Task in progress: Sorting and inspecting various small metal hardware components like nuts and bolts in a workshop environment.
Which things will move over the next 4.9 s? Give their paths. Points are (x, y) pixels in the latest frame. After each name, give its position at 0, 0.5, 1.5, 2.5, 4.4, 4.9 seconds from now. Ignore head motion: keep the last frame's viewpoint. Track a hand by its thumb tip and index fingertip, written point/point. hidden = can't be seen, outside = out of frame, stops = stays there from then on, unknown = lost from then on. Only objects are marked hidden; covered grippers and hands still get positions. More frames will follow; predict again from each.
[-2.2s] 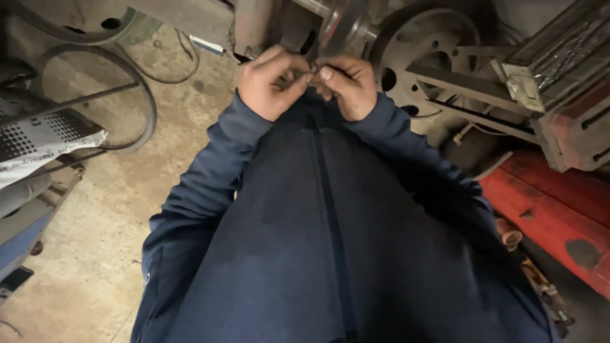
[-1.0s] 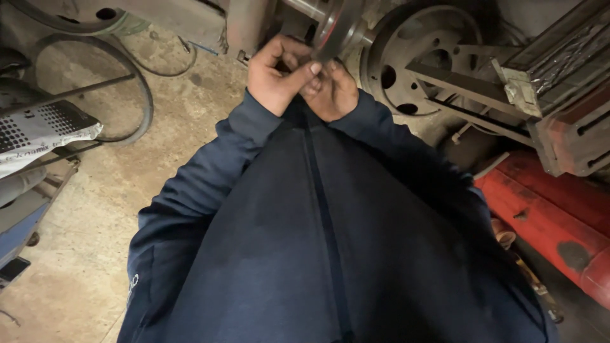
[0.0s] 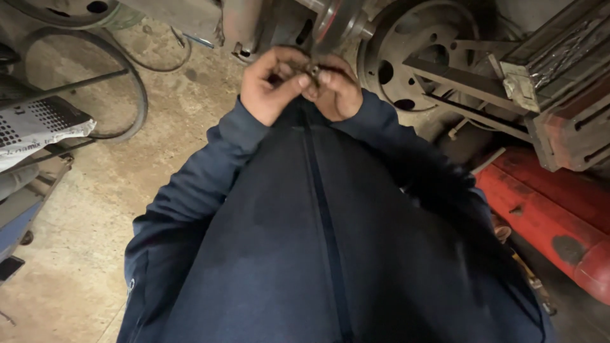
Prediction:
small metal nut: (314, 71) (311, 77) (320, 58) (322, 62) hidden hidden
left hand: (305, 78)/(302, 64) (301, 83)/(304, 70) (313, 59)/(308, 43) (312, 65)/(303, 58) (374, 142)/(383, 127) (365, 130)/(360, 131)
right hand: (330, 73)/(314, 76) (315, 79)/(311, 74) (329, 56)/(310, 55) (332, 60)/(311, 62) unknown

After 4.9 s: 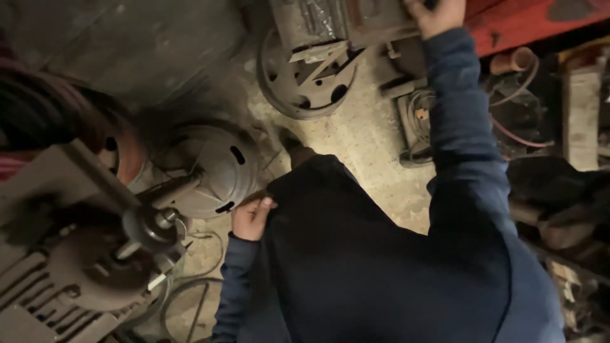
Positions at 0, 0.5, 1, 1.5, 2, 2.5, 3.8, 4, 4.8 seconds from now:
small metal nut: hidden hidden (208, 227) (199, 227) (189, 226) stops
left hand: (267, 199)/(270, 200) (255, 205)/(252, 197) (211, 231)/(204, 227) (201, 233)/(195, 235) (192, 232)/(187, 230) (188, 232)/(184, 230) (183, 239)/(179, 237) stops

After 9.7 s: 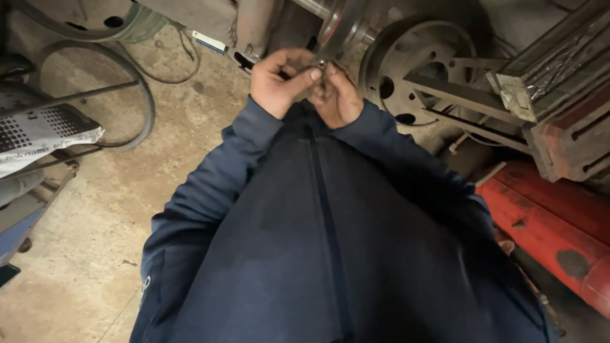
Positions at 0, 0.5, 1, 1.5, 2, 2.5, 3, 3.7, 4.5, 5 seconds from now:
small metal nut: (322, 65) (326, 62) (322, 60) (319, 63) (313, 76) (316, 78) (315, 60) (319, 63) (315, 93) (312, 151)
left hand: (315, 74)/(312, 58) (318, 63)/(310, 56) (314, 60)/(307, 54) (312, 72)/(306, 61) (303, 78)/(306, 68) (309, 83)/(308, 73) (307, 65)/(304, 54) (311, 61)/(306, 58) (302, 95)/(302, 86) (208, 50)/(218, 51)
right hand: (331, 68)/(318, 67) (334, 63)/(321, 64) (329, 62)/(317, 68) (328, 68)/(317, 68) (318, 76)/(313, 69) (318, 86)/(313, 73) (324, 64)/(310, 65) (328, 66)/(325, 75) (326, 97)/(319, 88) (315, 158)/(319, 143)

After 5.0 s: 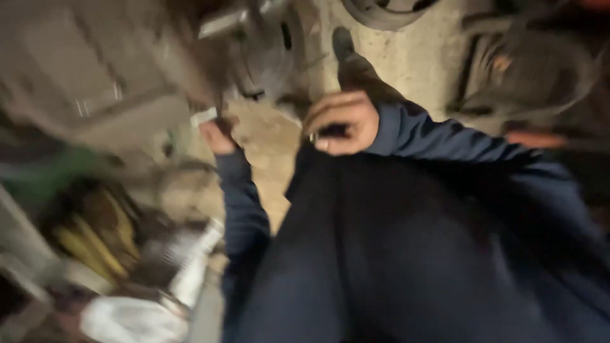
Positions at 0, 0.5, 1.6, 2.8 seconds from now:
small metal nut: (313, 138) (360, 113) hidden hidden
left hand: (203, 119)/(211, 112) (297, 98)/(310, 92) outside outside
right hand: (320, 141)/(312, 126) (362, 127)/(362, 111) outside outside

